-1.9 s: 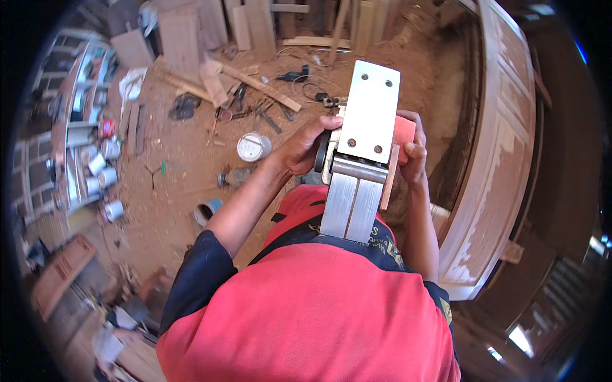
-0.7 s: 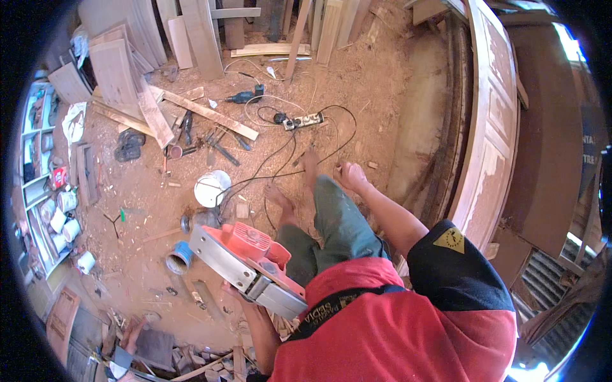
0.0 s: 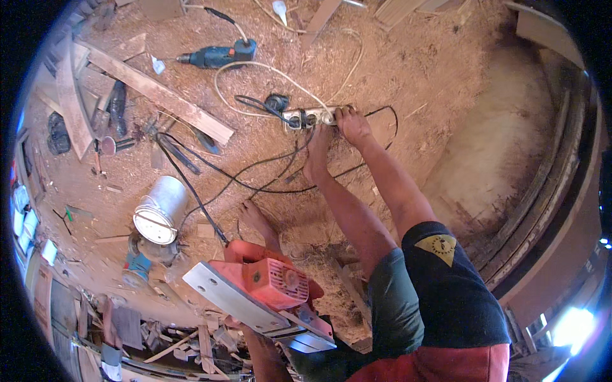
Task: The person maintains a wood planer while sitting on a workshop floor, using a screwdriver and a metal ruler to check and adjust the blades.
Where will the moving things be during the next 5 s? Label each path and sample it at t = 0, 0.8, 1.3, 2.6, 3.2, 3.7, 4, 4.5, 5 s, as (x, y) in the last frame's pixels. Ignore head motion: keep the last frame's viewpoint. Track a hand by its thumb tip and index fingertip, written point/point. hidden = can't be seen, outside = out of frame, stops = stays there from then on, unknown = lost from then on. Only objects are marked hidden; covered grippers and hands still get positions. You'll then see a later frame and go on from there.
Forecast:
orange electric planer with metal sole: (263, 301) (284, 291) (229, 375) outside hidden hidden hidden hidden hidden
white plug on black power cord: (341, 114) (427, 161) (425, 286) hidden hidden hidden hidden hidden hidden
left hand: (233, 294)/(242, 283) (256, 298)/(264, 284) outside/(218, 368) outside unknown
right hand: (339, 121)/(339, 110) (419, 173)/(425, 158) (419, 272)/(430, 263) unknown

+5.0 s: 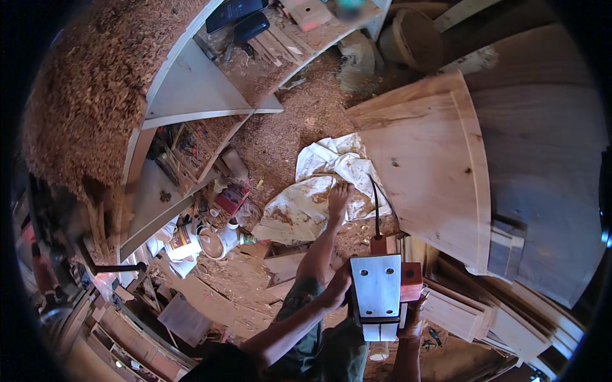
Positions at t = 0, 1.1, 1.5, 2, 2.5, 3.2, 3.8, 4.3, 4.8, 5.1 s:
orange electric planer with metal sole: (381, 291) (360, 277) (355, 272) (347, 275) (347, 309) (364, 352) (377, 314) (390, 317) (353, 343) (328, 341)
white plug on black power cord: (423, 296) (409, 274) (405, 268) (395, 281) (367, 322) (340, 368) (318, 320) (329, 325) stops
left hand: (348, 277)/(366, 263) (319, 265)/(342, 257) (310, 263)/(336, 254) (328, 280)/(329, 252) (339, 306)/(338, 285) (386, 356)/(380, 335) (403, 323)/(400, 312) (409, 334)/(411, 324) (372, 354)/(372, 349) (344, 356)/(345, 347)
right hand: (427, 299)/(404, 283) (410, 274)/(390, 267) (405, 264)/(383, 260) (401, 279)/(377, 270) (371, 325)/(363, 313) (345, 365)/(343, 360) (318, 316)/(315, 317) (329, 311)/(328, 317) (309, 343)/(312, 342) (294, 339)/(304, 334)

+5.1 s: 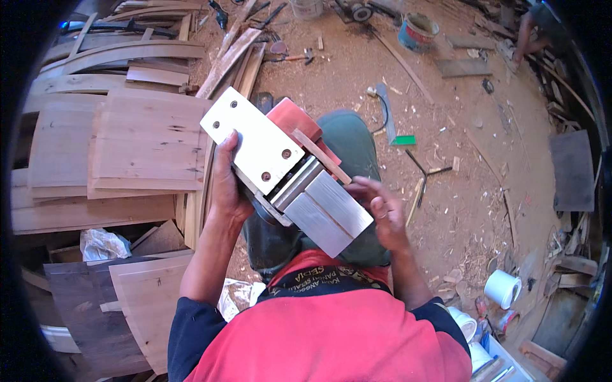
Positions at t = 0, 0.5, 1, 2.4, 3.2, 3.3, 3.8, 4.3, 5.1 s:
orange electric planer with metal sole: (285, 167) (306, 173) (298, 179) (299, 171) (299, 165) (299, 166) (294, 167) (298, 174) (298, 174)
black Y-shaped socket wrench: (426, 175) (426, 175) (426, 175) (445, 167) (406, 118) (399, 121) (390, 129) (393, 98) (357, 90)
left hand: (231, 133)/(259, 128) (274, 137)/(287, 144) (274, 162)/(267, 167) (279, 218)/(272, 197) (275, 201)/(273, 191) (275, 203)/(274, 193) (264, 200)/(266, 190) (221, 177)/(246, 154) (226, 122)/(255, 106)
right hand: (377, 197)/(358, 181) (365, 216)/(337, 221) (341, 225)/(326, 226) (443, 163)/(448, 164) (394, 100)/(395, 101) (385, 105)/(387, 103) (381, 116)/(378, 113) (391, 91)/(397, 96) (344, 94)/(346, 79)

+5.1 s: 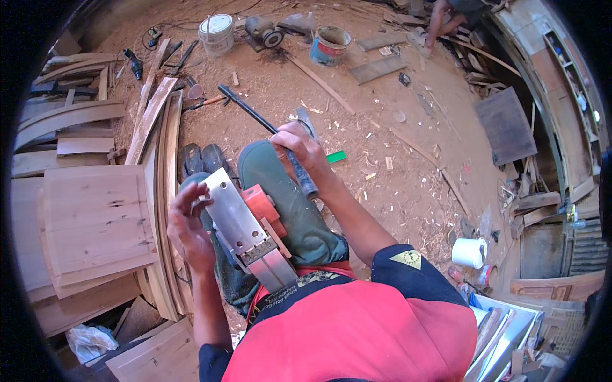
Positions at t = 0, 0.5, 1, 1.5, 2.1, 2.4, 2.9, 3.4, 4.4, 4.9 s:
black Y-shaped socket wrench: (284, 141) (223, 213) (211, 268) (215, 280) (224, 299) (227, 307) (241, 311) (250, 307) (267, 246) (252, 222)
left hand: (170, 211)/(190, 182) (131, 164)/(152, 149) (127, 231)/(148, 227) (129, 261)/(153, 255) (131, 277)/(159, 293) (135, 292)/(167, 306) (145, 306)/(179, 321) (157, 330)/(195, 333) (148, 273)/(169, 244) (225, 179)/(216, 165)
right hand: (273, 150)/(274, 138) (259, 209)/(235, 193) (299, 277)/(262, 257) (303, 289)/(264, 272) (307, 318)/(275, 292) (303, 335)/(271, 295) (307, 334)/(282, 294) (328, 317)/(288, 290) (318, 240)/(293, 231) (302, 220)/(281, 206)

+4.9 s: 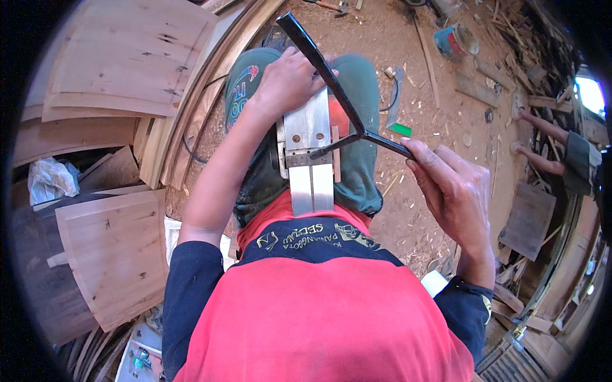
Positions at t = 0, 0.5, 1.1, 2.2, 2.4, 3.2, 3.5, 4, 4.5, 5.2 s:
orange electric planer with metal sole: (309, 138) (313, 137) (328, 149) stops
black Y-shaped socket wrench: (362, 135) (363, 121) (345, 129) (332, 139) (321, 137) (380, 131) (374, 131) (365, 145) (364, 145) (369, 147)
left hand: (333, 75)/(329, 57) (343, 80)/(344, 60) (270, 47)/(305, 34) (156, 116)/(206, 154) (161, 241)/(232, 231) (224, 8)/(266, 57) (252, 4)/(280, 54) outside/(293, 53) (212, 36)/(265, 83) (364, 299)/(406, 196)
right hand: (415, 169)/(409, 142) (420, 152)/(414, 124) (407, 176)/(399, 140) (405, 175)/(386, 145) (397, 116)/(369, 106) (429, 163)/(429, 134) (418, 174)/(422, 146) (389, 216)/(403, 174) (401, 192)/(418, 175) (356, 123)/(335, 111)

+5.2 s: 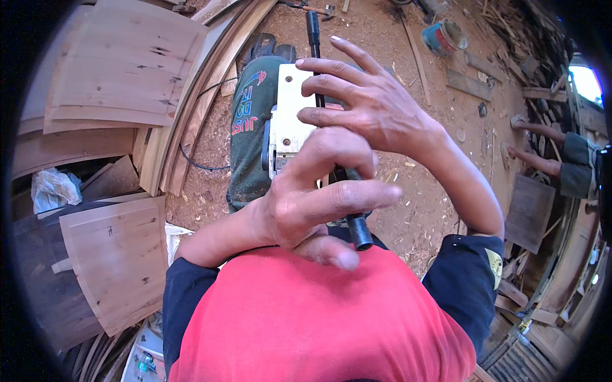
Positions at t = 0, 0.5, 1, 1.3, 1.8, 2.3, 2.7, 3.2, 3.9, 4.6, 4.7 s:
orange electric planer with metal sole: (290, 138) (296, 140) (293, 140) (293, 141) (290, 139) (316, 112) (299, 60) (299, 183) (305, 158) (294, 159) (292, 162)
black Y-shaped socket wrench: (330, 143) (424, 135) (379, 171) (384, 163) (384, 163) (384, 163) (384, 163) (384, 163) (384, 163) hidden hidden
left hand: (329, 284)/(370, 187) (284, 89)/(275, 68) (295, 84)/(283, 60) (294, 82)/(276, 62) (257, 73)/(249, 68) (215, 95)/(198, 88) (183, 37)/(169, 31) (213, 200)/(210, 191) (252, 172)/(241, 151) (317, 199)/(327, 191) (319, 202)/(328, 193)
right hand: (331, 123)/(310, 114) (420, 134)/(422, 138) (375, 167)/(383, 169) (355, 173)/(344, 172) (349, 174)/(326, 163) (420, 126)/(388, 115) (403, 78)/(365, 69) (373, 158)/(349, 157) (379, 142)/(357, 144) (362, 143)/(357, 132) (346, 160)/(339, 151)

